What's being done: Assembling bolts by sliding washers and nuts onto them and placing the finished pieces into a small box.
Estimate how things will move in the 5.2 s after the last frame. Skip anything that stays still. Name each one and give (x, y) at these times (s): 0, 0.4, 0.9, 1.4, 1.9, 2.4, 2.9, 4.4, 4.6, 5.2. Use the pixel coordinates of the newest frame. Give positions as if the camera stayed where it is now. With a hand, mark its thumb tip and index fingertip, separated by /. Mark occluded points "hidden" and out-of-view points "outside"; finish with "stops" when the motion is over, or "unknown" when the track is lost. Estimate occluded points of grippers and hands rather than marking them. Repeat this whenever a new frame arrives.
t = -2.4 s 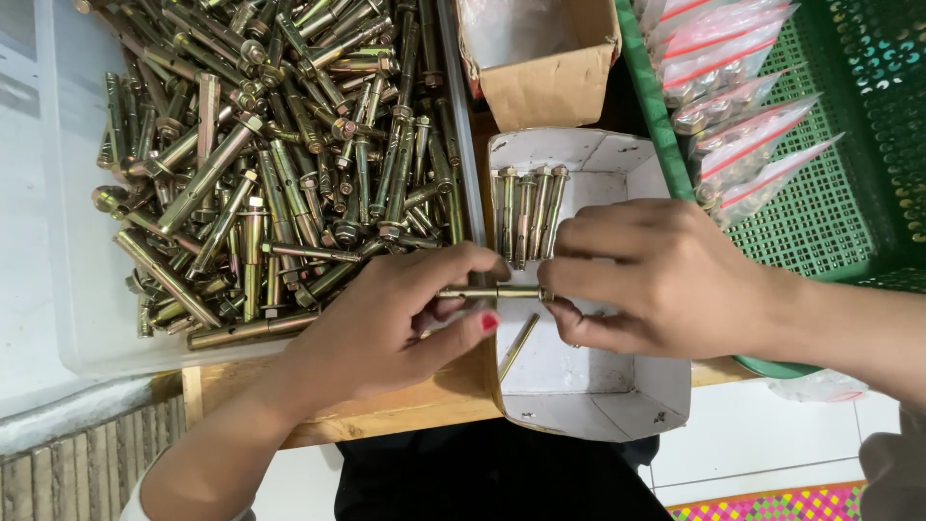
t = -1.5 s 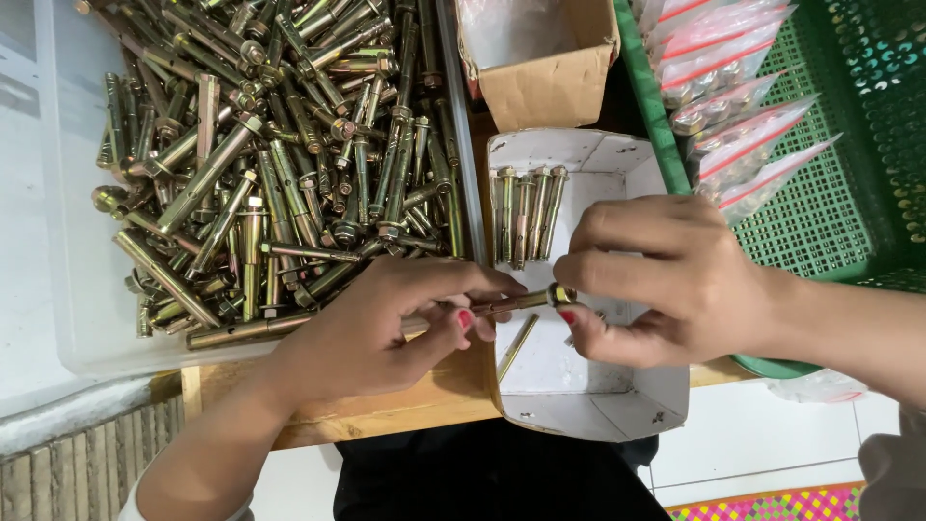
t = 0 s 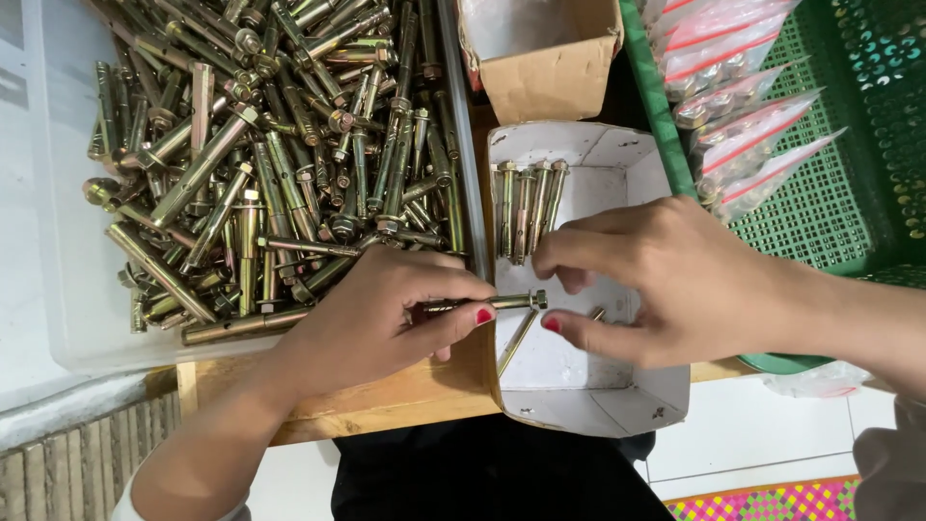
brass anchor bolt: (482, 302) (479, 303) (482, 306) (482, 310) (484, 308) (485, 310) (485, 306) (501, 295) (506, 277) (500, 273)
small hex nut: (540, 300) (573, 297) hidden hidden hidden hidden hidden (607, 355) stops
short metal sleeve: (511, 301) (511, 300) (512, 305) (509, 309) (514, 306) (519, 312) (572, 333) hidden (550, 313) (550, 313)
slotted metal sleeve: hidden hidden hidden hidden hidden hidden (453, 304) (539, 297) (586, 305) hidden
left hand: (478, 323)/(497, 314) (476, 322)/(496, 312) (480, 324)/(495, 315) (477, 328)/(492, 312) (481, 323)/(493, 313) (480, 328)/(487, 319) (476, 324)/(494, 309) (484, 307)/(493, 288) (478, 276)/(476, 262) (481, 289)/(485, 267)
right hand: (572, 319)/(554, 277) (593, 303)/(584, 287) (608, 328)/(627, 316) (538, 316)/(541, 304) (610, 357)/(617, 332) (554, 335)/(525, 305) (599, 334)/(587, 312) (545, 315)/(542, 304) (607, 312)/(595, 296) (558, 291)/(537, 254)

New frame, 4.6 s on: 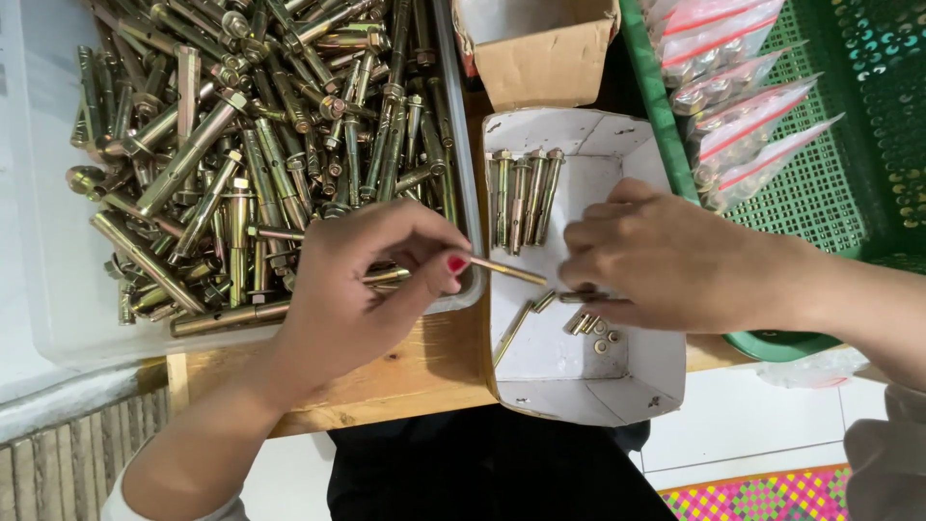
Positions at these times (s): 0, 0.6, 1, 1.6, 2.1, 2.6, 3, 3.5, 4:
brass anchor bolt: (499, 268) (494, 265) (506, 296) (505, 313) (504, 329) stops
brass anchor bolt: hidden hidden hidden hidden hidden hidden (307, 185) (407, 158) (507, 214)
short metal sleeve: hidden hidden hidden hidden hidden hidden hidden (425, 142) (522, 209)
left hand: (471, 267)/(470, 254) (474, 281)/(479, 258) (479, 300)/(471, 282) (399, 224)/(406, 196) (314, 212)/(355, 183) (238, 202)/(254, 166) (225, 186)/(249, 155) (412, 187)/(405, 136) (490, 242)/(492, 220)
right hand: (599, 304)/(588, 287) (551, 282)/(530, 245) (547, 286)/(536, 273) (535, 321)/(531, 316) (506, 249)/(500, 249) (333, 149)/(286, 129) (340, 162)/(304, 162) (467, 132)/(451, 106) (554, 197)/(536, 187)

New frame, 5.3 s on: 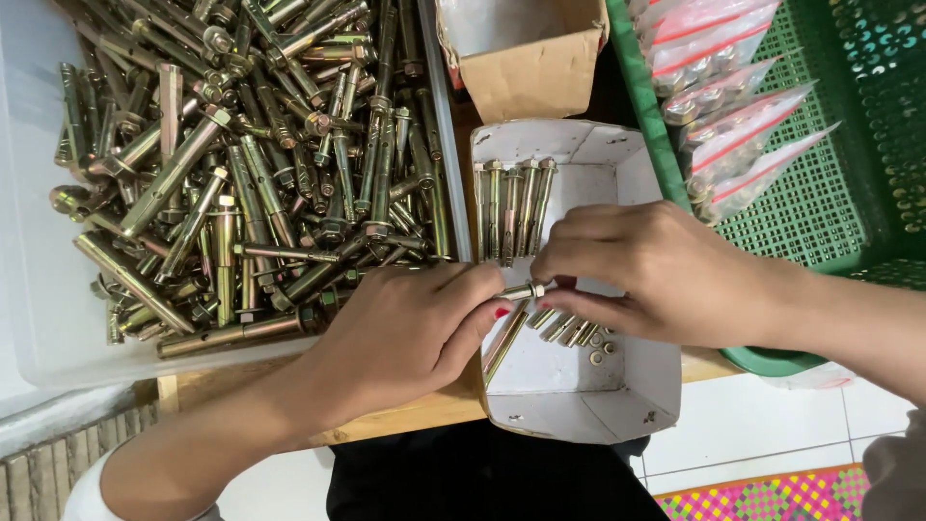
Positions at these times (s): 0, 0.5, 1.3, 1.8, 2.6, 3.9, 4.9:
brass anchor bolt: (503, 294) (506, 304) (505, 305) (505, 308) (505, 310) (513, 317) (511, 318)
short metal sleeve: (517, 292) (520, 301) (517, 303) (518, 306) (517, 307) (526, 314) (524, 314)
left hand: (490, 305)/(487, 290) (493, 311)/(485, 300) (492, 312)/(482, 304) (491, 317)/(483, 306) (492, 320)/(481, 304) (498, 320)/(484, 316) (497, 326)/(487, 310)
right hand: (563, 298)/(553, 281) (562, 313)/(549, 282) (570, 320)/(555, 270) (574, 323)/(548, 290) (565, 323)/(548, 295) (560, 326)/(582, 321) (552, 339)/(531, 296)

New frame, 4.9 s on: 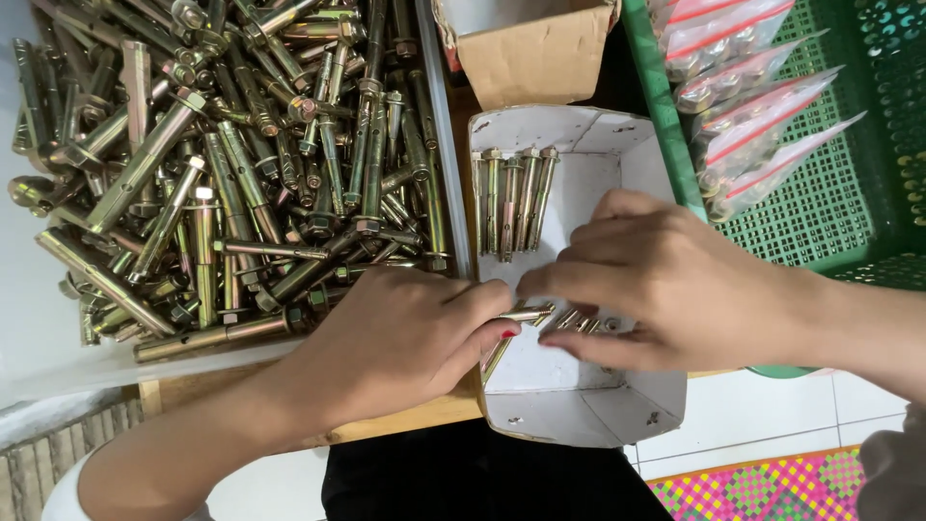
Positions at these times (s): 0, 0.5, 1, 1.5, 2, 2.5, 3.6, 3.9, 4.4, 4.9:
brass anchor bolt: (512, 314) (515, 319) (512, 320) (496, 272) (505, 286) (524, 289) (506, 304) (495, 327) (512, 318) (512, 318)
short metal sleeve: (528, 313) (559, 324) (571, 337) (582, 349) stops
left hand: (498, 322)/(487, 306) (503, 330)/(483, 314) (491, 337)/(495, 309) (479, 289)/(488, 262) (488, 299)/(494, 278) (486, 288)/(492, 270) (517, 350)/(492, 275) (441, 265)/(454, 275) (415, 226)/(433, 238) (220, 200)/(288, 155)
right hand: (556, 337)/(534, 291) (546, 326)/(549, 317) (582, 356)/(573, 326) (557, 278)/(561, 268) (547, 309)/(531, 263) (583, 302)/(569, 284) (564, 288)/(552, 275) (551, 298)/(546, 292) (547, 302)/(533, 298) (511, 239)/(489, 234)

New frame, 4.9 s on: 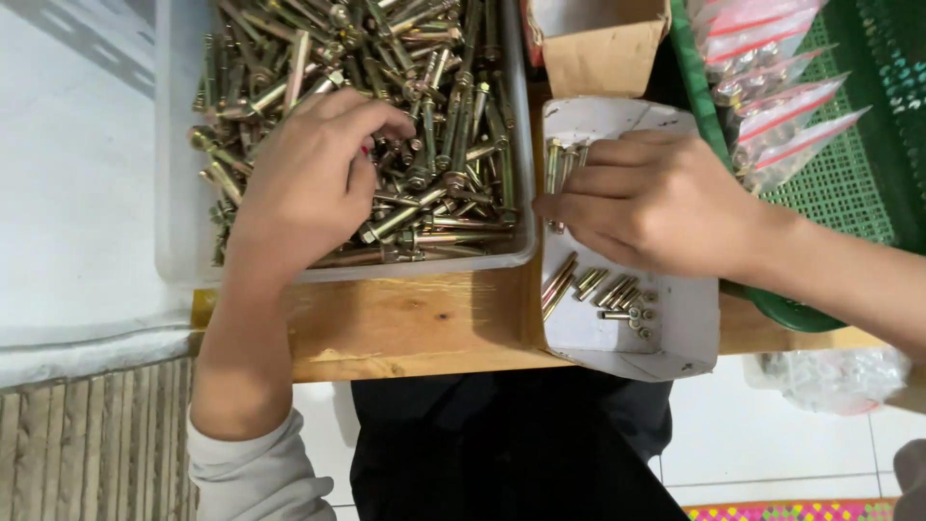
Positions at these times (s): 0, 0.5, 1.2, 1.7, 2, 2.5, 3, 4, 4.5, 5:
brass anchor bolt: hidden hidden (501, 83) (624, 149) (605, 171) (593, 230) (590, 232) (582, 229) stops
small hex nut: hidden hidden (498, 17) (677, 131) (658, 170) (632, 226) (629, 229) (619, 225) stops
left hand: (347, 163)/(401, 135) (340, 124)/(385, 82) (431, 90)/(434, 46) (588, 187)/(605, 166) (573, 184)/(584, 175) (582, 237)/(584, 221) (578, 238)/(581, 220) (570, 238)/(572, 218) stops
right hand: (566, 206)/(549, 200) (449, 189)/(431, 123) (501, 163)/(492, 92) (691, 155)/(716, 97) (657, 161)/(649, 202) (637, 249)/(660, 236) (653, 259)/(639, 233) (644, 253)/(634, 219) (645, 247)/(622, 216) (640, 236)/(627, 237)

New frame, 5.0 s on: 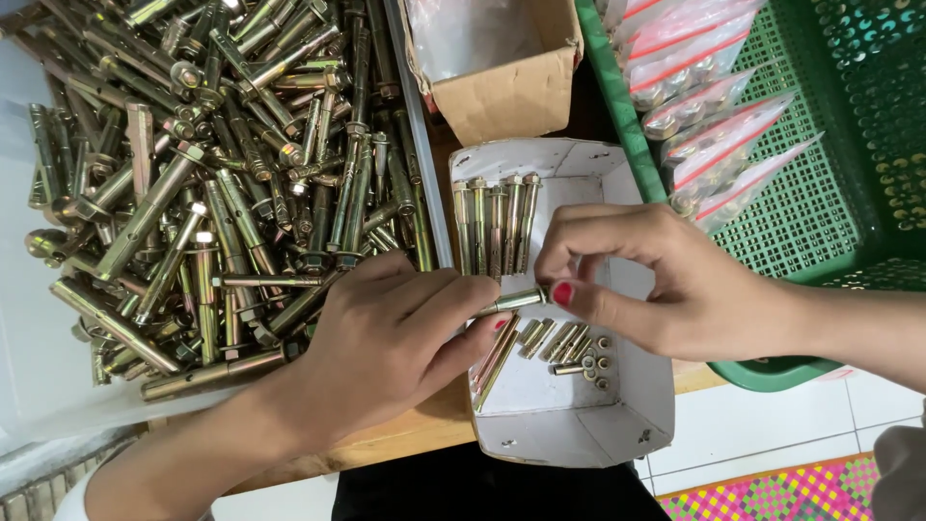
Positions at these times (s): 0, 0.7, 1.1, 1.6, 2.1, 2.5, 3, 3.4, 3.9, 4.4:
brass anchor bolt: (502, 302) (500, 305) (501, 306) (499, 308) (496, 299) (503, 333) (505, 323) (507, 334) (491, 286) (493, 288)
small brass washer: (541, 295) (539, 296) (542, 299) (540, 301) (534, 296) (541, 334) (557, 291) (570, 256) (570, 256) hidden
left hand: (494, 314)/(486, 297) (491, 318)/(486, 296) (491, 319)/(486, 295) (489, 326)/(484, 305) (488, 311)/(477, 303) (495, 341)/(487, 325) (494, 336)/(482, 317) (493, 341)/(485, 325) (472, 295)/(465, 290) (477, 301)/(467, 290)
right hand: (575, 300)/(557, 307) (578, 310)/(552, 301) (566, 333)/(577, 320) (565, 317)/(559, 302) (622, 327)/(609, 325) (564, 361)/(563, 326) (553, 353)/(546, 306) (547, 341)/(529, 317) (601, 276)/(607, 261) (586, 296)/(552, 266)

